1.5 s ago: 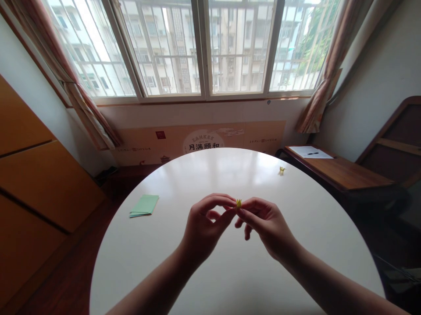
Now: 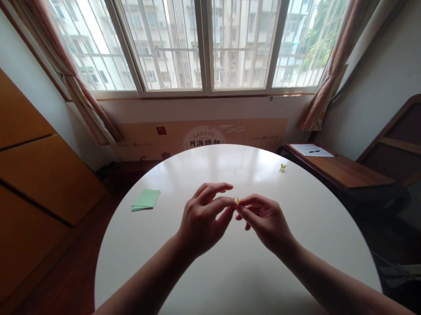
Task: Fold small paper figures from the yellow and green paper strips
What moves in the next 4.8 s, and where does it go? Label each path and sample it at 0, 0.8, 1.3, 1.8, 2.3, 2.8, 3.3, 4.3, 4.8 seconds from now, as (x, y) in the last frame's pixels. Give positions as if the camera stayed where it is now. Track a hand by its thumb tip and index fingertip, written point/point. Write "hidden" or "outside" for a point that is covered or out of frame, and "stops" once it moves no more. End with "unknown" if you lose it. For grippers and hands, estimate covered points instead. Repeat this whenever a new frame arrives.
left hand: (232, 205)/(236, 209) (236, 208)/(242, 210) (235, 206)/(242, 208) (231, 199)/(234, 197) (231, 205)/(234, 207) (234, 205)/(237, 207) (237, 201)/(237, 206) (237, 201)/(235, 207) (241, 208)/(240, 213)
right hand: (234, 211)/(236, 209) (241, 203)/(237, 203) (241, 201)/(234, 201) (243, 199)/(238, 198) (239, 205)/(234, 205) (239, 206)/(238, 206) (239, 206)/(234, 205) (238, 204)/(233, 205) (240, 203)/(243, 211)

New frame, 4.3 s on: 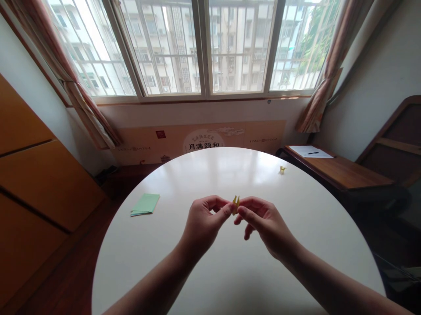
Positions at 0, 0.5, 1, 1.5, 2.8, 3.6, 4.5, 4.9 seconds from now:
small yellow folded paper figure: (236, 206) (240, 206) (237, 208) (236, 210) (236, 214) (236, 213) (238, 214) (239, 210)
left hand: (237, 205)/(235, 212) (241, 212)/(240, 217) (233, 208)/(233, 203) (231, 212)/(233, 214) (234, 216)/(235, 218) (236, 213)/(234, 218) (236, 214)/(237, 218) (232, 202)/(233, 210)
right hand: (237, 208)/(232, 210) (240, 207)/(242, 215) (237, 208)/(240, 219) (236, 212)/(238, 219) (232, 222)/(233, 224) (231, 222)/(232, 219) (236, 219)/(237, 224) (237, 213)/(238, 220)

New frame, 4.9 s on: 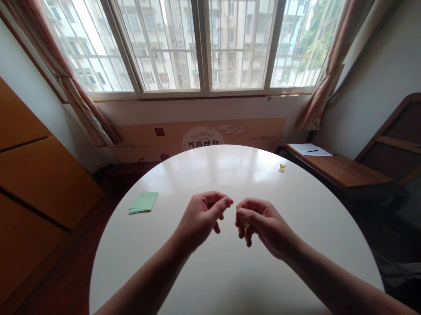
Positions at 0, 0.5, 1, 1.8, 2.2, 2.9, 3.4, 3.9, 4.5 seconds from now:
small yellow folded paper figure: (238, 208) (237, 213) (234, 216) (236, 210) (235, 212) (235, 217) (234, 215) (235, 213) (238, 210)
left hand: (231, 200)/(232, 208) (235, 213)/(236, 215) (232, 215)/(233, 221) (231, 208)/(235, 208) (230, 211)/(232, 216) (230, 217)/(229, 222) (224, 219)/(228, 221) (229, 215)/(230, 220) (232, 219)/(238, 220)
right hand: (236, 211)/(237, 218) (236, 219)/(238, 223) (232, 219)/(233, 223) (235, 213)/(240, 220) (236, 215)/(239, 223) (234, 222)/(240, 229) (233, 221)/(234, 224) (233, 216)/(235, 220) (237, 214)/(236, 218)

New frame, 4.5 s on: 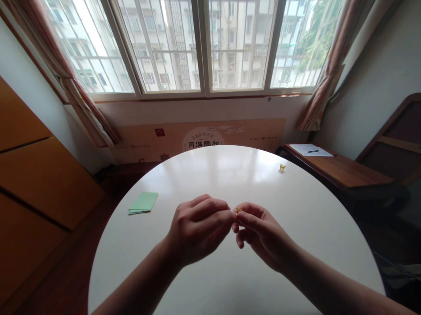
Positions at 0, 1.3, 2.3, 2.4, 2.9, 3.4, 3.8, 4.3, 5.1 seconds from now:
small yellow folded paper figure: (237, 211) (241, 208) (244, 211) (246, 209) (240, 203) (233, 204) (234, 203) (234, 211) (235, 206)
left hand: (231, 219)/(237, 221) (234, 216)/(240, 214) (238, 221)/(241, 221) (238, 222)/(243, 221) (239, 210)/(238, 209) (230, 200)/(229, 206) (236, 203)/(233, 206) (233, 206)/(230, 212) (227, 204)/(228, 198)
right hand: (235, 215)/(235, 219) (242, 209)/(240, 213) (240, 212)/(240, 217) (241, 210)/(243, 217) (240, 206)/(238, 205) (236, 206)/(232, 208) (236, 206)/(234, 211) (238, 202)/(230, 214) (236, 206)/(237, 216)

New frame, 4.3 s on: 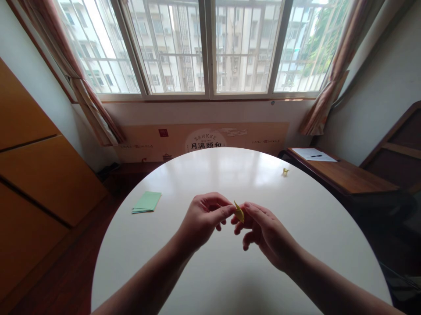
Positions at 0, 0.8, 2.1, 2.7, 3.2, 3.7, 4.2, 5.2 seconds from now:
small yellow folded paper figure: (239, 213) (241, 208) (239, 223) (240, 220) (243, 215) (245, 216) (247, 215) (245, 223)
left hand: (239, 208)/(235, 214) (233, 206)/(233, 200) (233, 214)/(235, 222) (230, 218)/(234, 225) (234, 220)/(242, 223) (235, 222)/(242, 224) (236, 217)/(238, 214) (240, 227)/(237, 231)
right hand: (243, 204)/(234, 216) (242, 208)/(242, 219) (235, 226)/(239, 229) (237, 224)/(238, 227) (240, 218)/(240, 222) (242, 220)/(242, 223) (244, 218)/(243, 218) (241, 226)/(243, 227)

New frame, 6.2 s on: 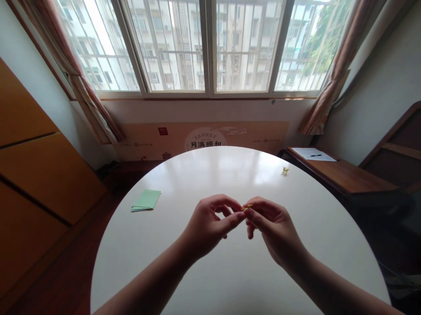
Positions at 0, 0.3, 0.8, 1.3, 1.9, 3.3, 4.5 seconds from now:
small yellow folded paper figure: (246, 207) (244, 209) (238, 215) (238, 216) (242, 210) stops
left hand: (248, 214)/(243, 215) (245, 212)/(242, 215) (236, 209)/(235, 213) (237, 210)/(236, 214) (238, 210)/(240, 215) (245, 215)/(240, 223) (245, 215)/(240, 222)
right hand: (245, 212)/(244, 210) (243, 212)/(245, 209) (241, 212)/(238, 210) (241, 214)/(240, 215) (246, 212)/(245, 214) (244, 205)/(241, 209) (246, 201)/(250, 214)

